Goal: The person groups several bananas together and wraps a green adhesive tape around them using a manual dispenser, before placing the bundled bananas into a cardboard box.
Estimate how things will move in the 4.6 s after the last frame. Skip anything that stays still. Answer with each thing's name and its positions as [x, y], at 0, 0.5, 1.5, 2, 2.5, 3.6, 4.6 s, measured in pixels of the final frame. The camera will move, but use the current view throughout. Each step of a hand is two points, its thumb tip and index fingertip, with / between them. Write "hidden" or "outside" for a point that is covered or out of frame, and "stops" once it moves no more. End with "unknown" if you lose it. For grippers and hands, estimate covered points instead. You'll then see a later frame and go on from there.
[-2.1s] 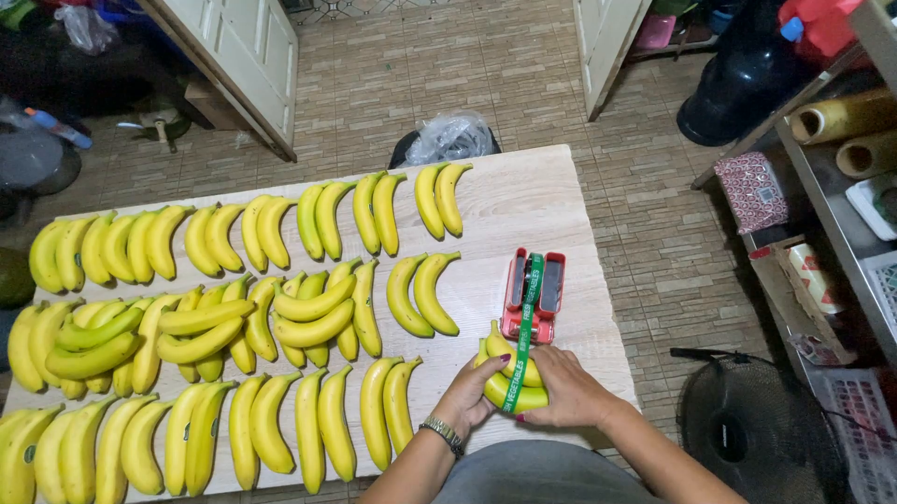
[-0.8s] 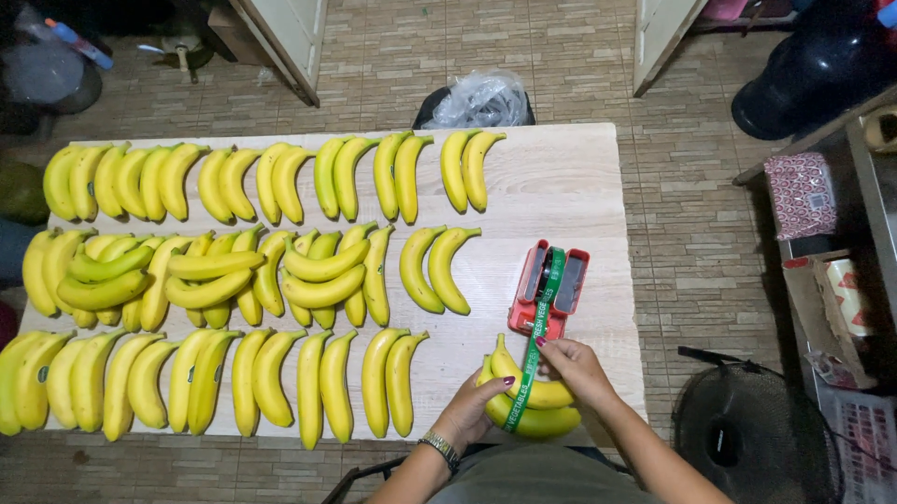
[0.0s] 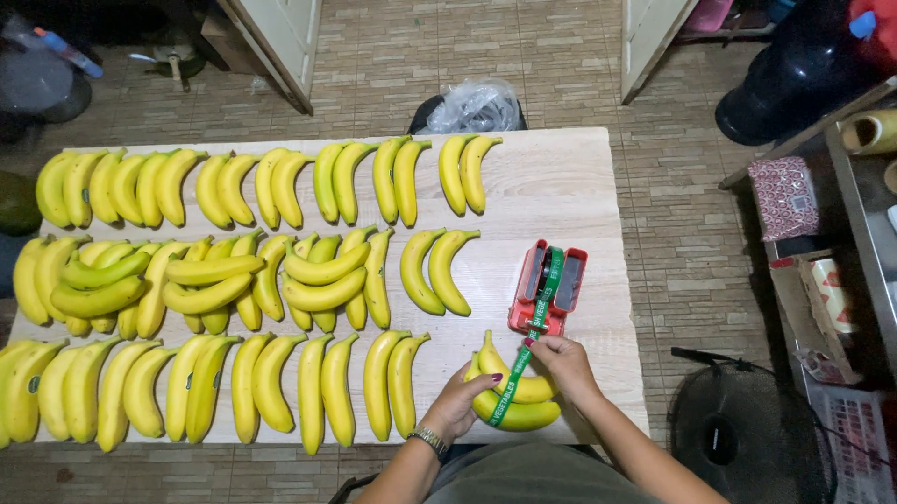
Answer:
pair of yellow bananas: [513, 393] [513, 408] [508, 396] [515, 396] [525, 392] [496, 360] [501, 353]
green printed tape strip: [512, 381] [510, 396] [491, 389] [499, 377] [506, 394] [493, 363] [496, 356]
left hand: [502, 376]/[500, 364] [492, 398]/[497, 365] [468, 371]/[483, 338] [469, 361]/[488, 344] [475, 355]/[492, 338] [480, 318]/[484, 308] [477, 330]/[493, 319]
right hand: [530, 344]/[524, 345] [520, 356]/[520, 361] [506, 349]/[505, 349] [529, 338]/[521, 346] [519, 363]/[510, 365] [518, 338]/[511, 302] [517, 339]/[502, 322]

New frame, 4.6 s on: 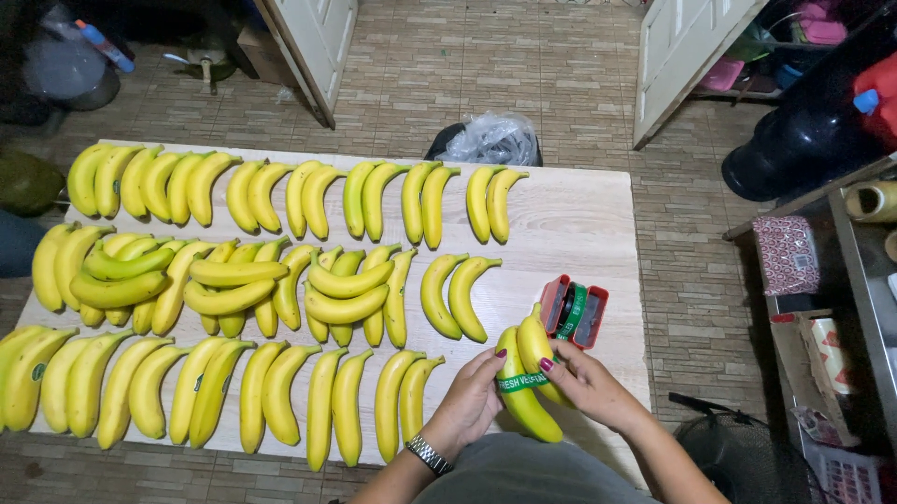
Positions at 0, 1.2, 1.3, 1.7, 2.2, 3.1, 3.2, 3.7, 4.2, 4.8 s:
pair of yellow bananas: [527, 378] [523, 402] [517, 407] [508, 412] [506, 391] [506, 435] [506, 436] [516, 437] [524, 423] [514, 418]
green printed tape strip: [521, 381] [521, 409] [517, 416] [511, 421] [511, 397] [503, 410] [505, 411] [505, 412] [511, 408] [508, 398]
left hand: [505, 353]/[520, 343] [510, 375]/[516, 355] [516, 382]/[515, 361] [510, 382]/[517, 368] [499, 357]/[506, 352] [474, 413]/[494, 350] [473, 413]/[497, 353] [488, 411]/[506, 351] [515, 402]/[519, 349] [499, 391]/[508, 346]
right hand: [545, 365]/[528, 347] [532, 414]/[533, 367] [524, 420]/[526, 370] [538, 428]/[525, 385] [523, 437]/[528, 366] [556, 405]/[544, 397] [554, 400]/[541, 392] [523, 407]/[513, 398] [529, 392]/[532, 397] [553, 379]/[542, 377]

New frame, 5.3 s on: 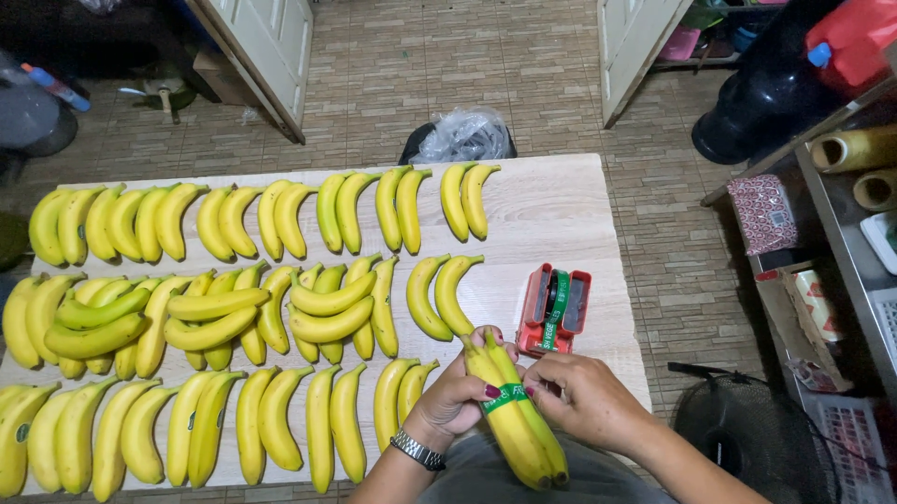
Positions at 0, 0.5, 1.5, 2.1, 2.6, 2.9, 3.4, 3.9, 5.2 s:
pair of yellow bananas: [514, 416] [522, 405] [531, 370] [538, 352] [560, 316] [533, 359] [512, 419] [503, 399] [530, 381]
green printed tape strip: [505, 396] [507, 389] [526, 364] [521, 369] [516, 373] [518, 387] [520, 414] [512, 386] [525, 391]
left hand: [495, 391]/[494, 345] [502, 385]/[495, 335] [525, 382]/[520, 330] [530, 387]/[527, 396] [509, 416]/[501, 427] [531, 402]/[518, 417] [524, 386]/[527, 398] [508, 350]/[506, 362] [487, 370]/[493, 375]
right hand: [530, 388]/[528, 393] [533, 390]/[534, 403] [526, 406]/[525, 364] [539, 384]/[520, 361] [569, 352]/[547, 351] [545, 389]/[534, 378] [536, 436]/[532, 406] [530, 422]/[522, 370] [545, 424]/[514, 407]

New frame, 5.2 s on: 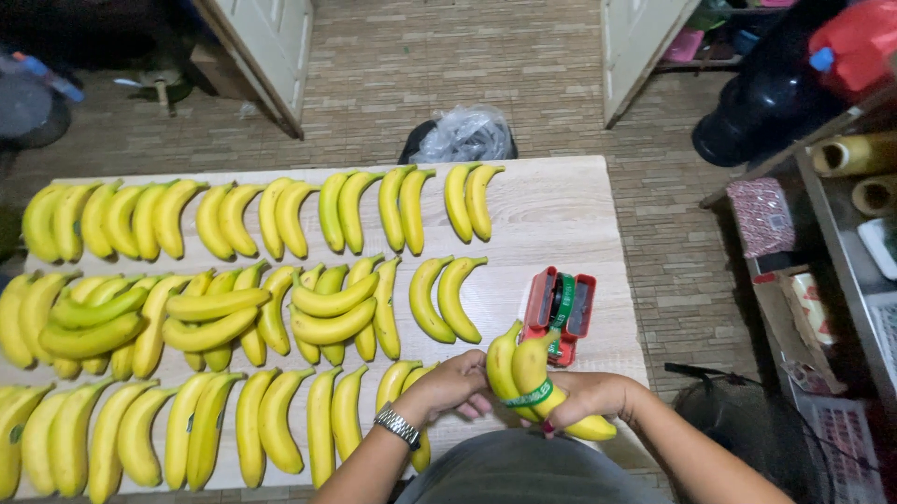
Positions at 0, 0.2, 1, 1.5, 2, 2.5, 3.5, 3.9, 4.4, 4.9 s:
pair of yellow bananas: [534, 386] [547, 386] [608, 459] [657, 503] outside outside outside outside outside outside
green printed tape strip: [530, 396] [538, 392] [602, 449] [650, 492] outside [679, 500] outside outside outside outside
left hand: [490, 374]/[497, 379] [509, 387]/[529, 357] [588, 423]/[597, 408] [656, 479]/[673, 457] outside/[704, 496] outside/[692, 499] outside outside outside outside
right hand: [550, 430]/[518, 411] [562, 423]/[512, 416] [603, 475]/[591, 442] outside/[641, 483] outside/[661, 503] outside/[664, 496] outside outside outside outside

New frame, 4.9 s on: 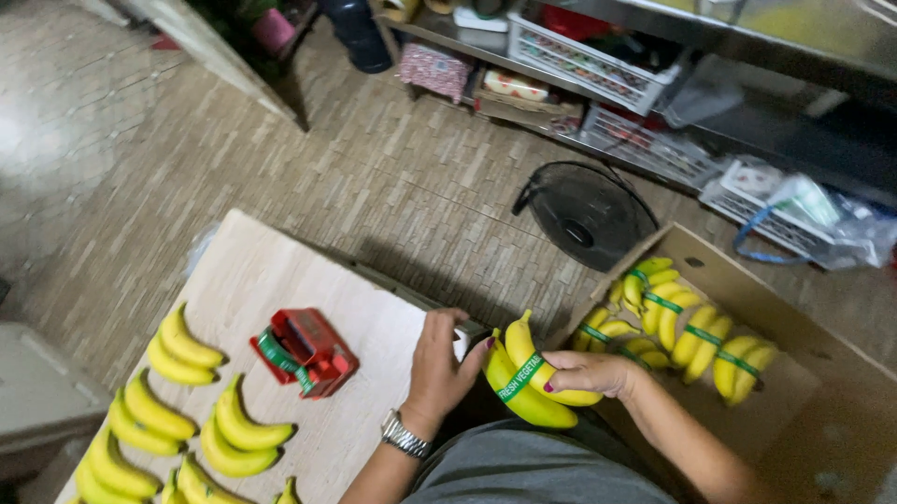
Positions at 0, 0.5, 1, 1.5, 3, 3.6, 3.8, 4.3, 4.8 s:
pair of yellow bananas: [530, 378] [601, 374] [682, 412] [666, 397] hidden hidden hidden hidden hidden
pair of yellow bananas: outside outside outside outside outside outside outside [321, 499] [385, 416]
green printed tape strip: [521, 377] [592, 372] [679, 404] [656, 394] hidden hidden hidden hidden hidden
left hand: [484, 341]/[467, 320] [498, 343]/[491, 327] [486, 429]/[492, 406] [482, 454]/[481, 450] outside outside outside outside [275, 448]/[285, 465]
right hand: [549, 386]/[520, 375] [614, 392]/[615, 375] [673, 412]/[665, 407] [650, 401]/[646, 395] outside/[349, 491] outside/[296, 494] outside/[304, 483] outside/[321, 479] [423, 409]/[370, 397]

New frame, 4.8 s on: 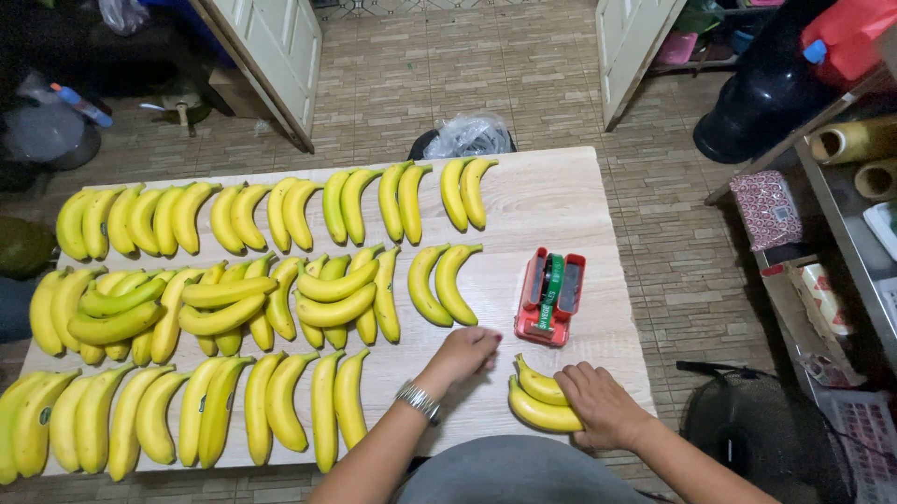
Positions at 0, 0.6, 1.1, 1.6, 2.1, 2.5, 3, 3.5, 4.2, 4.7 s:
pair of yellow bananas: [541, 399] [556, 376] [539, 380] [520, 370] [523, 363] [524, 360] [521, 356] [519, 357] [522, 358] [526, 364]
green printed tape strip: hidden hidden [541, 382] [528, 389] [527, 388] [525, 386] [522, 381] [522, 383] [524, 372] [535, 366]
left hand: [498, 336]/[494, 355] [547, 316]/[547, 316] [532, 436]/[526, 447] [515, 445]/[511, 455] [511, 451]/[508, 459] [508, 453]/[502, 460] [507, 449]/[500, 458] [508, 449]/[500, 455] [489, 419]/[490, 423] [530, 364]/[538, 346]
right hand: [577, 435]/[555, 379] [588, 401]/[561, 352] [569, 414]/[553, 359] [546, 410]/[529, 369] [542, 411]/[531, 346] [542, 408]/[543, 350] [541, 404]/[543, 351] [538, 403]/[542, 359] [538, 406]/[535, 344] [545, 413]/[538, 348]

